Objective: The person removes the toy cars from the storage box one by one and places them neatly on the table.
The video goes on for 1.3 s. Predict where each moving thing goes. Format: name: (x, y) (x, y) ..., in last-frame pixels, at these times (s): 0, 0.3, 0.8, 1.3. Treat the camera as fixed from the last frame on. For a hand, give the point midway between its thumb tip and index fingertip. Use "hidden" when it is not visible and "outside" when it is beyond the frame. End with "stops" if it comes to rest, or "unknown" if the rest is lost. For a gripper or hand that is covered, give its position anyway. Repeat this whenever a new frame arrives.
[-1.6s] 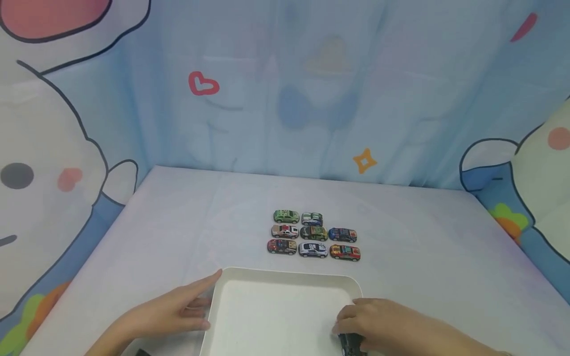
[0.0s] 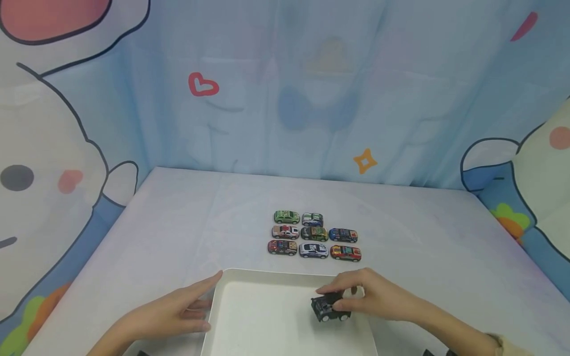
black toy off-road car: (330, 308) (341, 261) (346, 214) (340, 218)
right hand: (339, 295) (351, 250) (357, 207) (351, 212)

